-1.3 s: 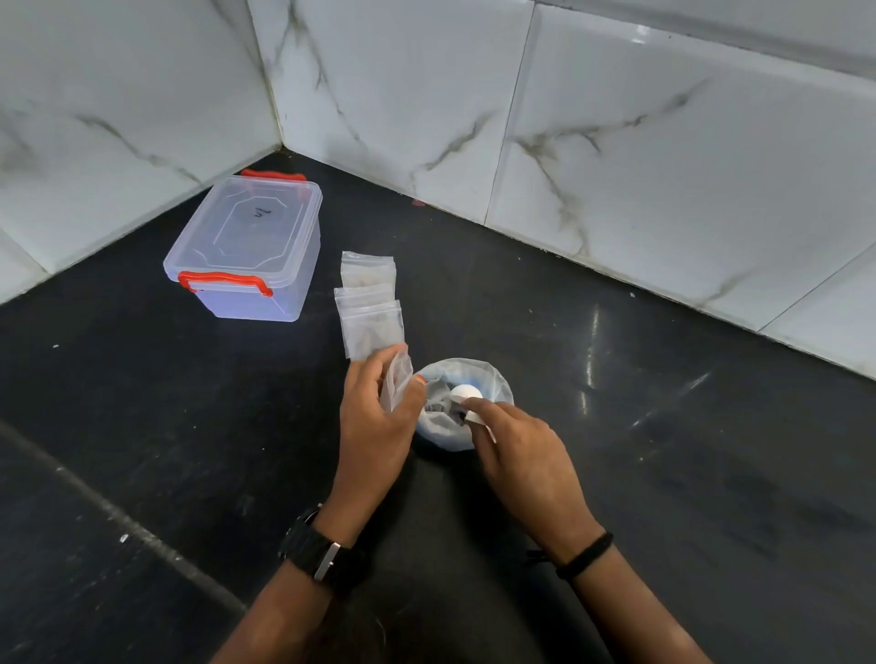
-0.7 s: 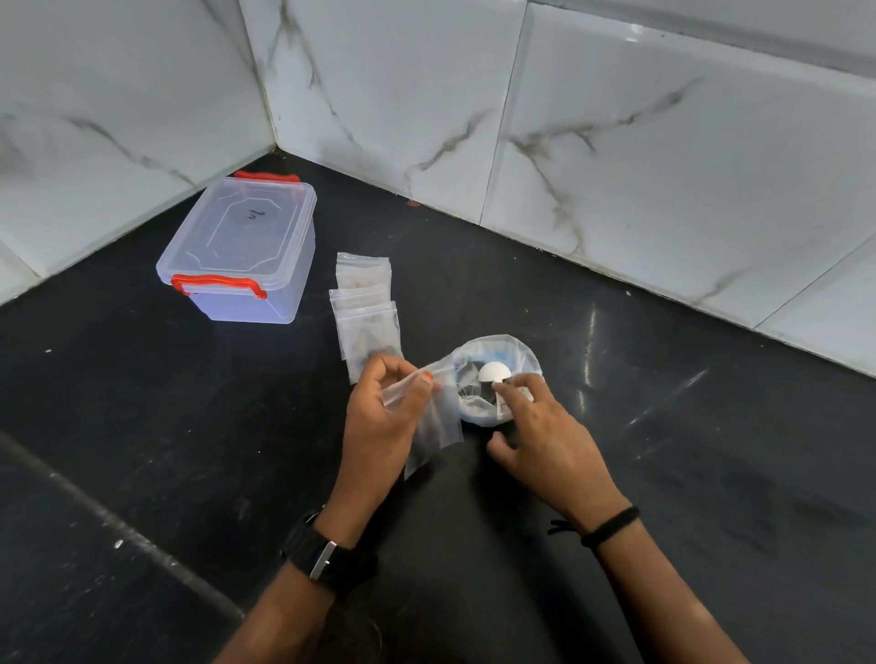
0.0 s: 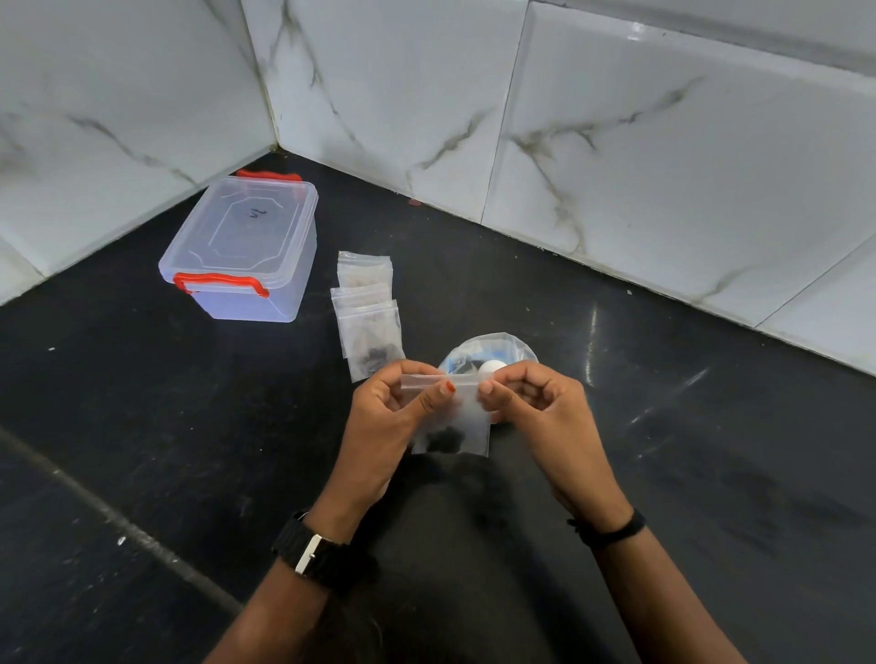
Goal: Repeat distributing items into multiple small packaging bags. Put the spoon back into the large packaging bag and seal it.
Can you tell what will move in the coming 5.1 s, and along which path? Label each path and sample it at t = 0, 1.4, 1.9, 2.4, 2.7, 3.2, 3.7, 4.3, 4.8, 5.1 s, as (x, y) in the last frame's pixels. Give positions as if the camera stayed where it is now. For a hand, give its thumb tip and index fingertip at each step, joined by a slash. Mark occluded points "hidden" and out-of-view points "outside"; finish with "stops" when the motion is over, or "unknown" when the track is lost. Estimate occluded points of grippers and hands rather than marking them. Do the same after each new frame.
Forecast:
small clear zip bag with dark items: (452, 416) (459, 417) (457, 424) (456, 423) (450, 414) (418, 407) (387, 399) (388, 382) (379, 378) (379, 378)
white plastic spoon: (493, 370) (493, 370) (493, 370) (493, 370) (493, 370) (493, 370) (493, 370) (501, 379) (506, 384) (546, 362)
large clear bag with blue zipper: (489, 370) (489, 370) (489, 370) (489, 370) (489, 370) (489, 370) (489, 370) (489, 370) (501, 381) (507, 375)
left hand: (445, 385)/(443, 374) (447, 382)/(448, 380) (454, 381)/(455, 381) (451, 382)/(454, 379) (423, 374)/(438, 370) (399, 370)/(405, 368) (376, 362)/(380, 365) (397, 363)/(379, 335) (470, 387)/(454, 369) (461, 383)/(448, 372)
right hand: (482, 386)/(478, 385) (470, 384)/(467, 384) (457, 385)/(454, 387) (457, 383)/(456, 390) (472, 381)/(465, 381) (455, 364)/(429, 372) (405, 359)/(404, 365) (459, 355)/(454, 338) (497, 406)/(504, 390) (553, 386)/(554, 389)

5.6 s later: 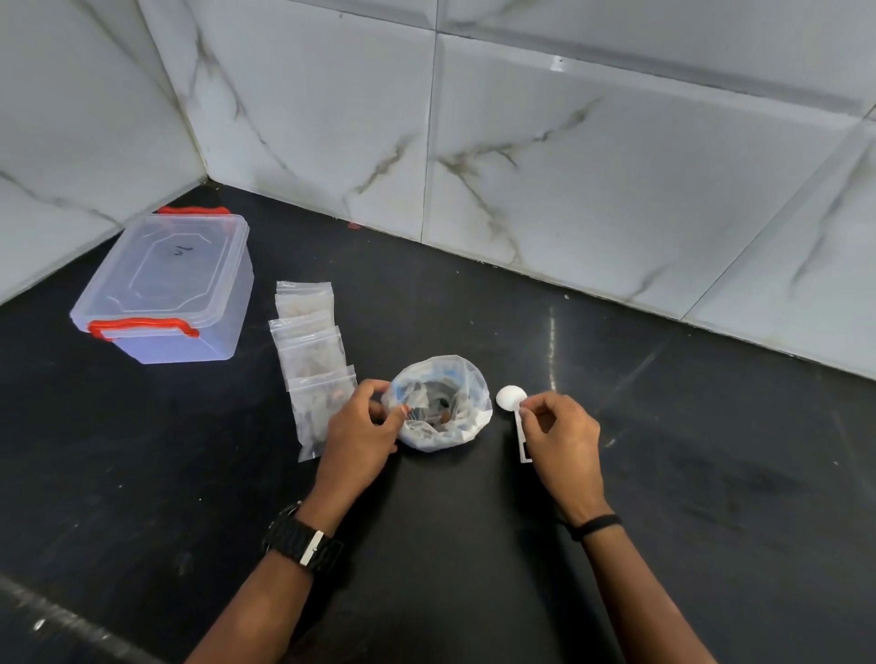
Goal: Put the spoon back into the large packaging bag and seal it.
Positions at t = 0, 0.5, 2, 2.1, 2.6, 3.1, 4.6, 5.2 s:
white plastic spoon: (517, 413) hidden (540, 458) stops
large clear bag with blue zipper: (438, 403) (424, 405) (466, 470) (475, 473) (455, 514) (469, 564) (443, 519) (475, 548)
left hand: (405, 401)/(398, 386) (399, 405)/(381, 398) (403, 437)/(402, 409) (407, 440)/(401, 421) (378, 421)/(359, 427) (396, 442)/(377, 412) (380, 421)/(370, 424) (386, 428)/(382, 436)
right hand: (525, 409)/(521, 411) (467, 409)/(458, 398) (499, 417)/(506, 423) (506, 418)/(516, 422) (498, 428)/(502, 424) (498, 430)/(498, 410) (489, 420)/(481, 404) (507, 418)/(510, 420)

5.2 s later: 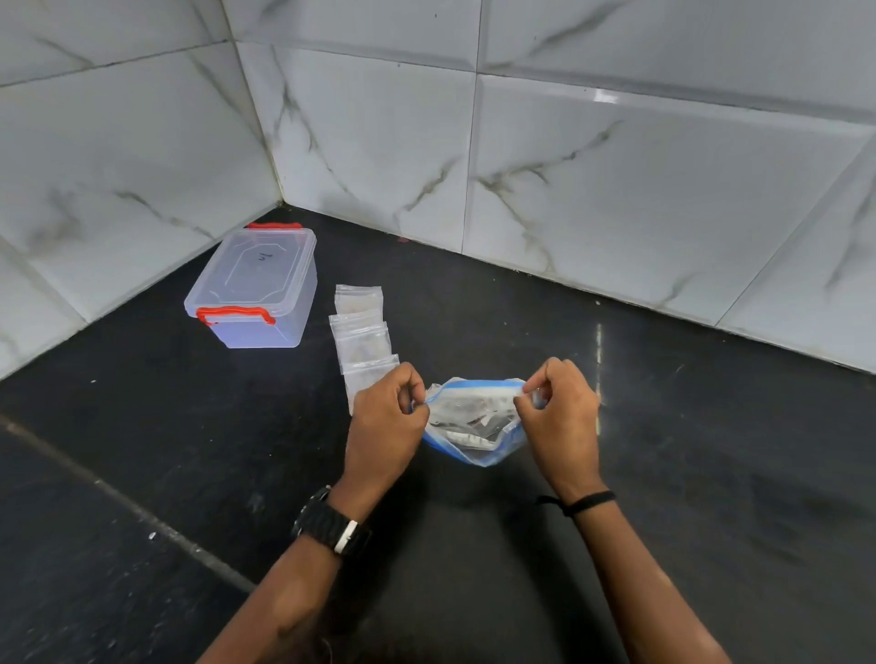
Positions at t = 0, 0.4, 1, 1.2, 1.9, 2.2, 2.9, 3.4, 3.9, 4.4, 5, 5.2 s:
large clear bag with blue zipper: (474, 418) (469, 392) (460, 393) (462, 397) (473, 402) (476, 396) (498, 421) (509, 465) (485, 445) (492, 406) (494, 400) (488, 394)
left hand: (423, 400)/(419, 403) (435, 397)/(420, 370) (406, 391)/(402, 388) (411, 395)/(401, 398) (411, 404)/(410, 407) (409, 426)/(412, 436) (470, 431)/(476, 433) (439, 418)/(461, 403) (423, 387)/(429, 391) (415, 366)/(426, 343) (460, 455)/(447, 444) (472, 441)/(458, 436)
right hand: (529, 398)/(530, 397) (524, 391)/(517, 372) (522, 400)/(534, 405) (530, 402)/(543, 415) (541, 392)/(542, 393) (544, 386)/(544, 383) (562, 390)/(537, 379) (536, 391)/(519, 397) (540, 381)/(536, 376) (563, 362)/(565, 344) (533, 459)/(553, 453) (535, 453)/(544, 453)

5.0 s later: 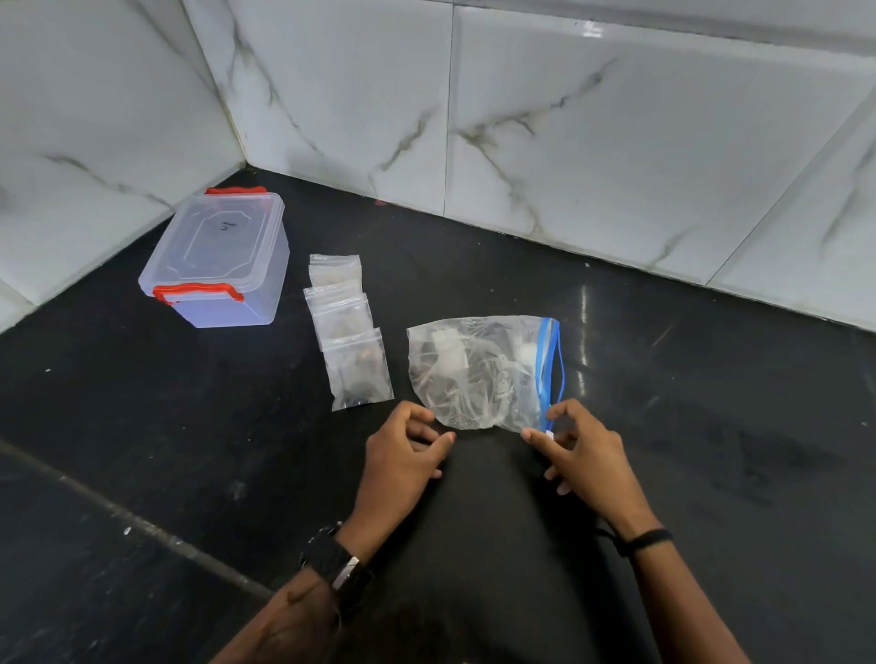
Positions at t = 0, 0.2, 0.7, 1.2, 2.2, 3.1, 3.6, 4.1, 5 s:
large clear bag with blue zipper: (483, 372) (477, 367) (481, 369) (489, 357) (477, 363) (479, 350) (472, 352) stops
left hand: (450, 431)/(435, 420) (461, 416)/(446, 411) (450, 401)/(451, 408) (425, 399)/(423, 404) (407, 381)/(413, 367) (393, 390)/(392, 390) (399, 392)/(401, 388) (394, 397)/(398, 389) (397, 404)/(410, 386)
right hand: (525, 431)/(544, 424) (526, 425)/(536, 425) (523, 420)/(526, 425) (577, 393)/(574, 386) (496, 413)/(513, 389) (534, 406)/(530, 398) (540, 400)/(529, 403) (520, 410)/(524, 413) (528, 410)/(525, 407)

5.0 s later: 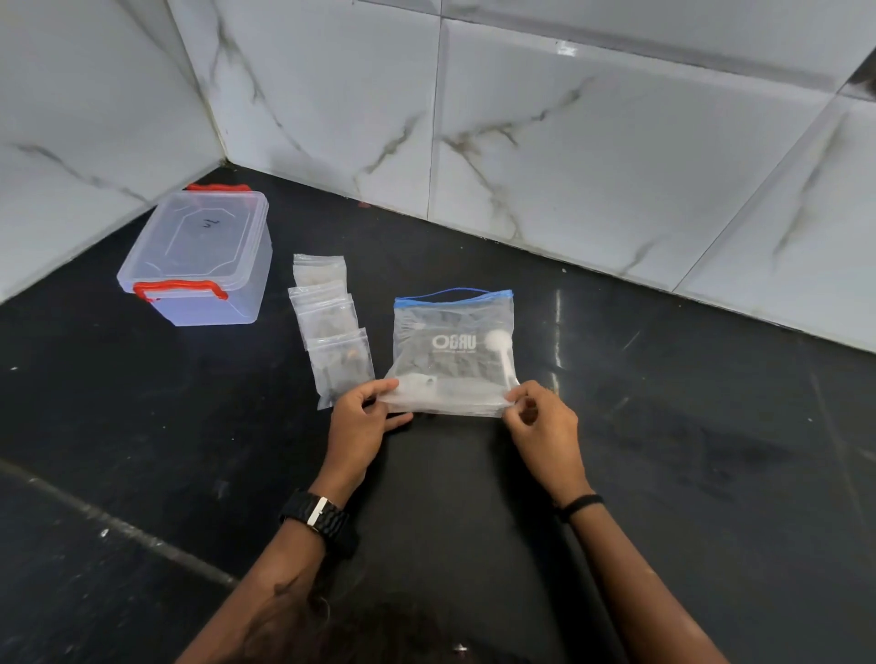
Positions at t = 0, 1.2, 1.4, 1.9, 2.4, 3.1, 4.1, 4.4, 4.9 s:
large clear bag with blue zipper: (453, 355) (456, 360) (456, 359) (467, 371) (472, 378) (482, 377) (471, 375) (468, 370) (474, 378)
left hand: (382, 403)/(395, 385) (401, 416)/(401, 381) (401, 415)/(398, 380) (411, 411)/(419, 385) (422, 407)/(431, 379) (423, 393)/(421, 362) (430, 425)/(442, 397) (427, 419)/(437, 398) (425, 404)/(430, 372)
right hand: (510, 408)/(507, 405) (522, 414)/(516, 381) (525, 414)/(518, 368) (523, 414)/(515, 389) (531, 423)/(521, 394) (540, 423)/(535, 381) (511, 439)/(498, 411) (523, 429)/(509, 414) (530, 421)/(516, 388)

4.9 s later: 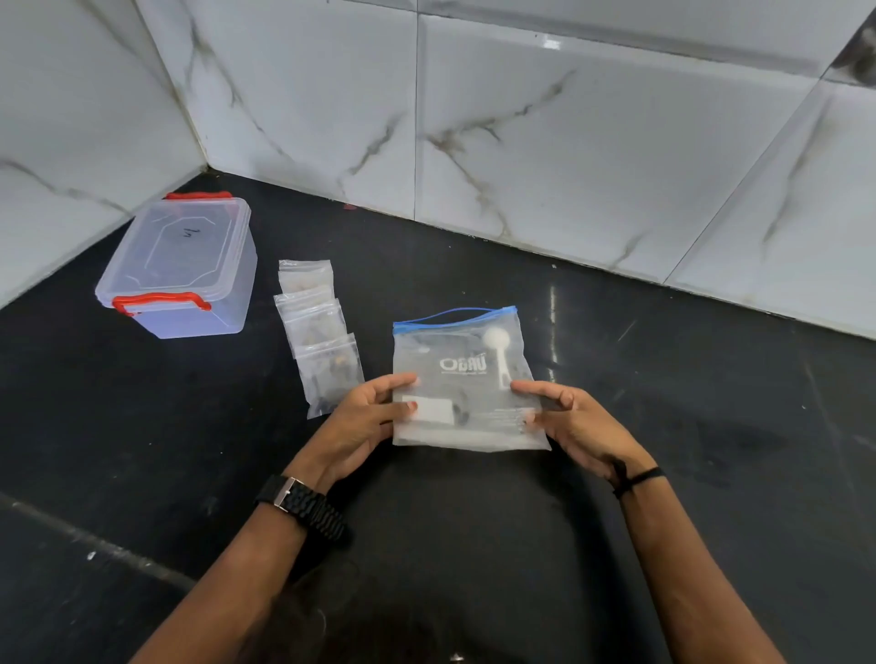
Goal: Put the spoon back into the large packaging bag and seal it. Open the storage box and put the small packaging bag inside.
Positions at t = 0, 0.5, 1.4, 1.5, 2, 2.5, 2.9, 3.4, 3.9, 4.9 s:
large clear bag with blue zipper: (465, 381) (462, 404) (458, 421) (457, 423) (464, 425) (466, 415) (492, 403) (495, 393) (480, 386) (353, 216)
left hand: (416, 409)/(420, 375) (397, 384)/(410, 359) (421, 326)/(409, 305) (461, 316)/(450, 288) (518, 303)/(522, 297) (512, 297)/(510, 299) (475, 300)/(466, 310) (421, 303)/(417, 313) (427, 344)/(412, 304) (284, 208)/(291, 170)
right hand: (524, 421)/(508, 388) (520, 396)/(507, 376) (514, 337)/(524, 312) (510, 337)/(513, 309) (519, 305)/(510, 308) (529, 299)/(519, 299) (562, 286)/(551, 291) (567, 283)/(561, 287) (543, 267)/(538, 285) (410, 198)/(399, 179)

